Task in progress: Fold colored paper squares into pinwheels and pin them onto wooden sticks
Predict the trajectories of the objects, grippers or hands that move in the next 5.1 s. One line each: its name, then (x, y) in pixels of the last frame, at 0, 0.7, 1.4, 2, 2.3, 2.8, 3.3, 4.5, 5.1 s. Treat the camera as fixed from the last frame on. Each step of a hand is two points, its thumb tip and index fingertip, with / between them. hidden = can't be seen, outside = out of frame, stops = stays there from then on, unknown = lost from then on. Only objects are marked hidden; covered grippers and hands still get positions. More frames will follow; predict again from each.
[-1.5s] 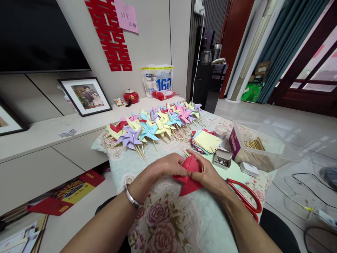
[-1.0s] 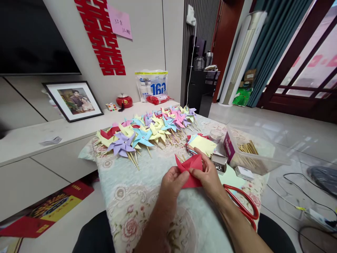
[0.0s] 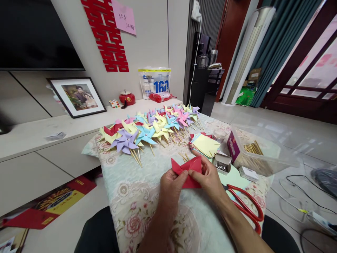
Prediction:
red paper pinwheel: (188, 172) (189, 178) (175, 173) (174, 172) (176, 172) (178, 172) (180, 173) (180, 173) (182, 176)
left hand: (190, 169)/(188, 167) (191, 175)/(191, 171) (176, 169)/(176, 168) (176, 171)/(175, 172) (178, 172)/(177, 171) (181, 175)/(181, 172) (182, 176)/(181, 173) stops
right hand: (189, 170)/(191, 152) (190, 166)/(192, 151) (190, 170)/(187, 170) (182, 181)/(178, 184) (181, 182)/(182, 186) (186, 179)/(188, 184) (188, 179)/(189, 184) (186, 181)/(187, 185) (192, 165)/(191, 165)

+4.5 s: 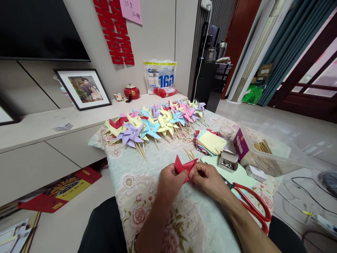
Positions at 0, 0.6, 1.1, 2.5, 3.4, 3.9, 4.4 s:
red paper pinwheel: (185, 168) (188, 172) (191, 179) (191, 183) (193, 172) (184, 174) (178, 172)
left hand: (188, 172)/(188, 171) (188, 172)/(189, 170) (190, 180)/(187, 180) (190, 184)/(191, 179) (201, 172)/(197, 168) (188, 170)/(186, 169) (181, 169)/(180, 169)
right hand: (192, 177)/(193, 180) (199, 161)/(197, 161) (190, 180)/(186, 156) (195, 182)/(185, 159) (197, 172)/(194, 149) (194, 170)/(192, 153) (196, 179)/(185, 173)

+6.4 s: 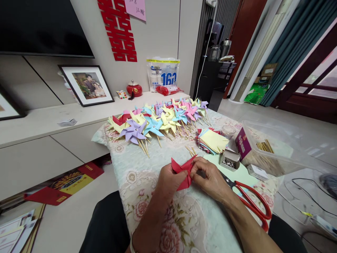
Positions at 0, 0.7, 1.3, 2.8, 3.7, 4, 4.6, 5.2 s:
left hand: (189, 172)/(188, 171) (189, 173)/(186, 175) (185, 168)/(182, 169) stops
right hand: (195, 175)/(193, 179) (194, 175)/(193, 179) (201, 164)/(199, 162) (230, 162)/(228, 165) (231, 162)/(230, 167) (228, 161)/(227, 165) (227, 161)/(226, 166) (229, 157)/(228, 164)

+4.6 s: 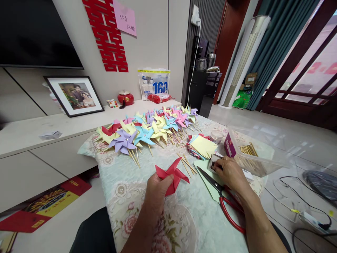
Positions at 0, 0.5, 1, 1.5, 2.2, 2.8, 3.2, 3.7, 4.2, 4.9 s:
small metal pin: hidden hidden (197, 171) (185, 177) hidden hidden hidden hidden hidden hidden
left hand: (175, 176)/(172, 177) (175, 175)/(172, 176) (174, 175)/(172, 175) (174, 176)/(172, 178) (181, 177)/(179, 175) (181, 177)/(180, 175) (182, 178)/(181, 175) (182, 178)/(180, 175) (182, 178)/(179, 177) (182, 177)/(179, 178)
right hand: (217, 166)/(215, 170) (217, 162)/(217, 169) (196, 166)/(199, 172) (184, 176)/(187, 181) (182, 176)/(182, 183) (183, 175)/(183, 181) stops

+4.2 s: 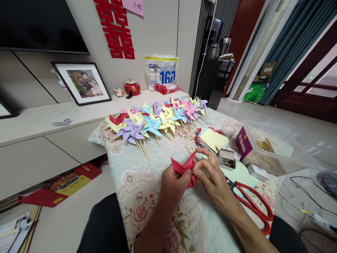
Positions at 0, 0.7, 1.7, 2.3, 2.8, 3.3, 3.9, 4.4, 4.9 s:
left hand: (192, 171)/(189, 170) (193, 171)/(189, 171) (193, 170)/(190, 168) (191, 170)/(188, 169) (192, 170)/(189, 169) (189, 166)/(186, 164) (188, 166)/(184, 164) stops
right hand: (195, 167)/(195, 175) (194, 167)/(195, 175) (193, 168)/(196, 176) (193, 167)/(195, 175) (193, 167)/(195, 175) (196, 163)/(192, 167) (264, 138)/(263, 138) (249, 140)/(253, 143) unknown

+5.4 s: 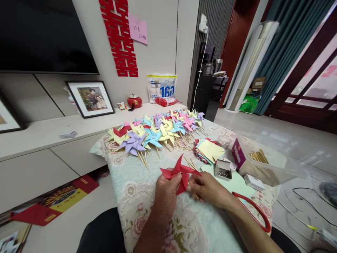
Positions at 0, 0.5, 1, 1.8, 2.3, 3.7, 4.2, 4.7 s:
red paper pinwheel: (180, 174) (185, 178) (192, 183) (184, 209) (186, 197) (188, 194) (195, 191) (197, 192)
small metal pin: (181, 173) (186, 178) hidden hidden hidden hidden hidden hidden
wooden stick: hidden (178, 204) (181, 194) (182, 180) (180, 178) (180, 182) (187, 178) (191, 181)
left hand: (183, 173)/(179, 172) (188, 178)/(184, 177) (177, 172)/(183, 177) (183, 173)/(182, 172) (184, 174)/(184, 173) (183, 173)/(183, 176) (188, 177)/(187, 178) (191, 181)/(191, 184)
right hand: (186, 187)/(192, 195) (194, 180)/(192, 177) (194, 184)/(193, 182) (187, 214)/(188, 210) (191, 197)/(192, 199) (192, 189)/(190, 195) (197, 183)/(192, 186) (198, 184)/(193, 187)

